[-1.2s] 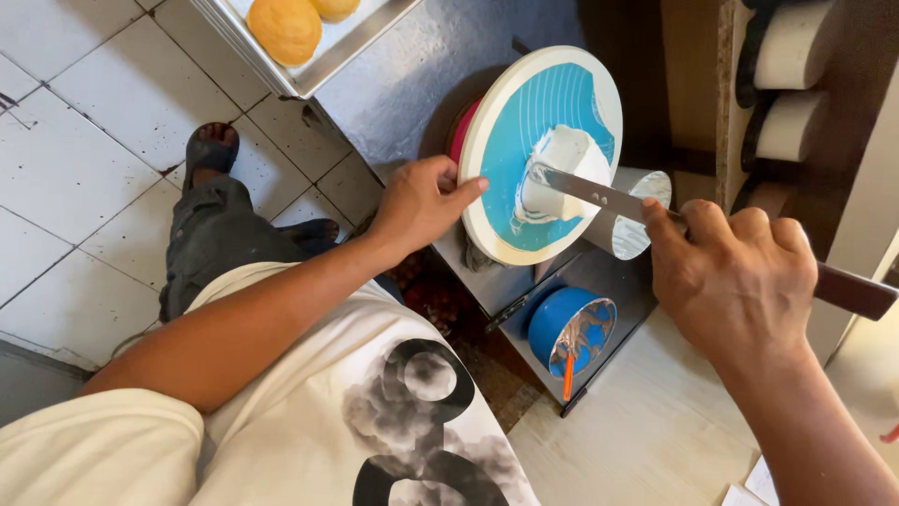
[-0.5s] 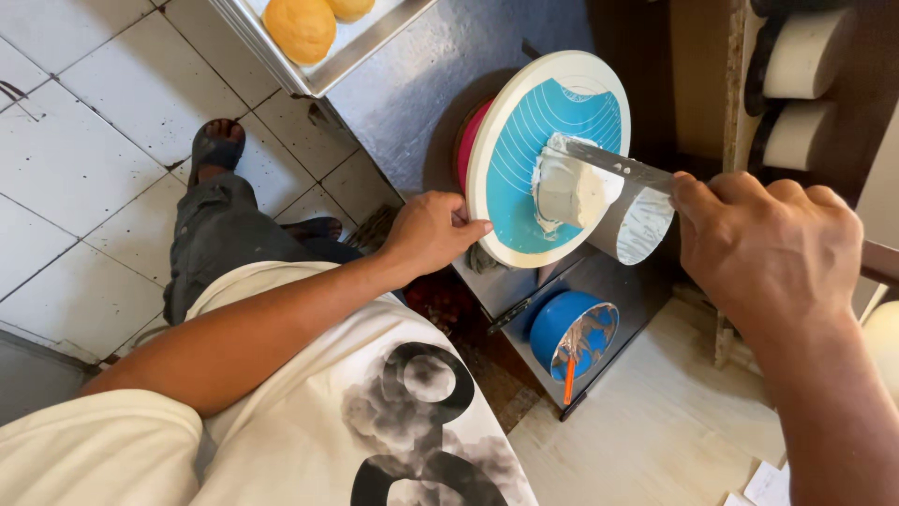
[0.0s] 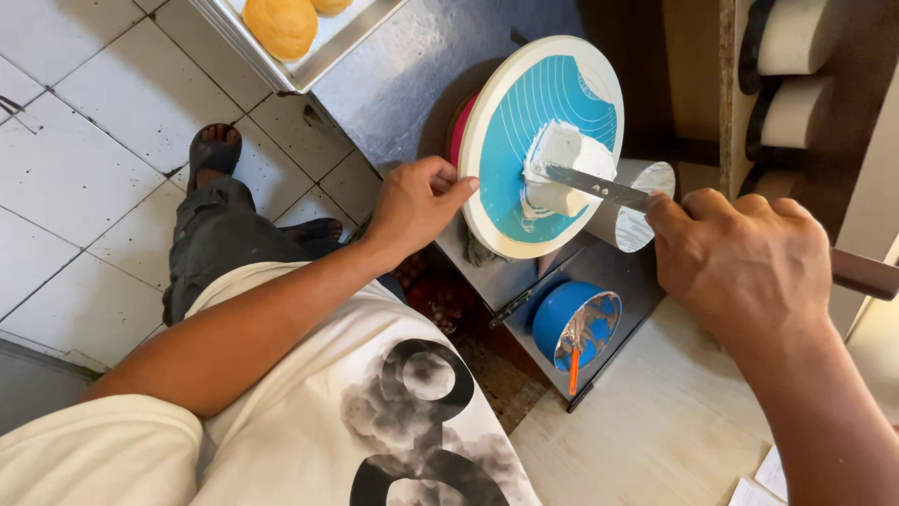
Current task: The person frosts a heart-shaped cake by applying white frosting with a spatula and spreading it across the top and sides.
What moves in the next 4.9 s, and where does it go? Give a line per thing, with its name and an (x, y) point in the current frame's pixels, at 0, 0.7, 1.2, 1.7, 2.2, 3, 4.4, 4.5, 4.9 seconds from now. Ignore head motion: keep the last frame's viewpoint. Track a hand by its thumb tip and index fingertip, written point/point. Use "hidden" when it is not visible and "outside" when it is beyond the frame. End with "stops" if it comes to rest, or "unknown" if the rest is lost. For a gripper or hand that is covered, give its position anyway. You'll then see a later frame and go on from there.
long metal icing spatula: (688, 216) (690, 301) (609, 283) (583, 283) (640, 282) (589, 297) (587, 228) (582, 231) (575, 260)
white frosted heart-shaped cake: (573, 171) (574, 170) (574, 170) (574, 170) (574, 170) (573, 174) (539, 143) (547, 150) (562, 163)
left hand: (479, 188)/(452, 200) (446, 179)/(453, 189) (471, 262)/(461, 251) (512, 347)/(512, 303) (518, 353)/(508, 316) (490, 207)/(476, 217) (532, 62)/(522, 69) (521, 83)/(511, 90) (479, 177)/(469, 182)
right hand: (689, 199)/(680, 226) (698, 328)/(691, 317) (589, 314)/(606, 295) (561, 294)/(565, 286) (586, 318)/(602, 311) (555, 331)/(583, 318) (561, 265)/(582, 247) (557, 269)/(577, 251) (553, 300)/(574, 280)

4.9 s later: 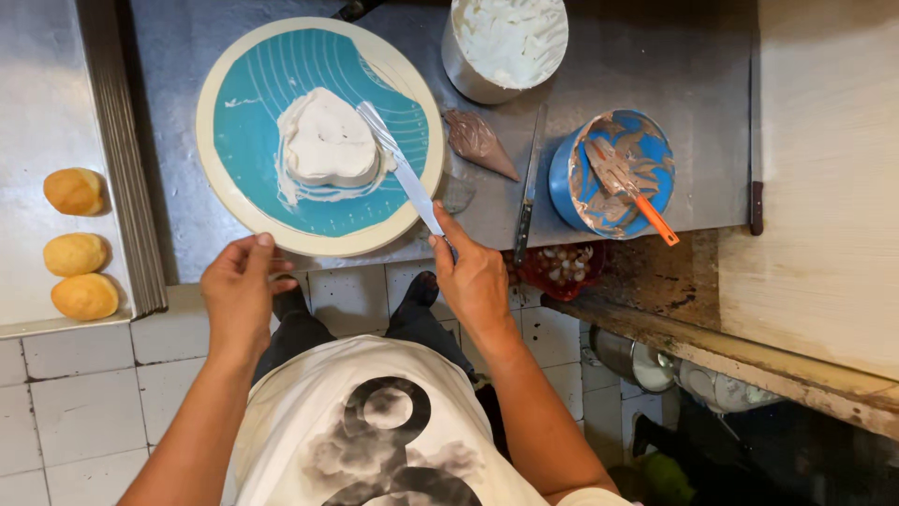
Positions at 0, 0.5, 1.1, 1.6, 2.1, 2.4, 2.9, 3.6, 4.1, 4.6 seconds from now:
long metal icing spatula: (414, 193) (431, 194) (430, 198) (428, 200) (421, 229) (421, 254) (498, 100) (438, 135) (423, 159) (415, 197)
white frosted heart-shaped cake: (329, 139) (334, 134) (334, 128) (328, 126) (319, 124) (318, 126) (318, 120) (318, 122) (316, 122) (316, 129)
left hand: (266, 238)/(274, 244) (270, 220)/(284, 234) (235, 209)/(246, 220) (256, 217)/(268, 228) (304, 241)/(315, 259) (316, 244)/(324, 261) (340, 278)/(336, 260) (224, 194)/(232, 196) (242, 212)/(246, 214) (297, 245)/(300, 254)
right hand: (437, 240)/(438, 205) (448, 242)/(450, 208) (456, 248)/(454, 215) (453, 251)/(452, 216) (451, 279)/(447, 247) (465, 297)/(461, 265) (509, 175)/(511, 137) (462, 193)/(463, 163) (451, 210)/(447, 180) (444, 250)/(439, 220)

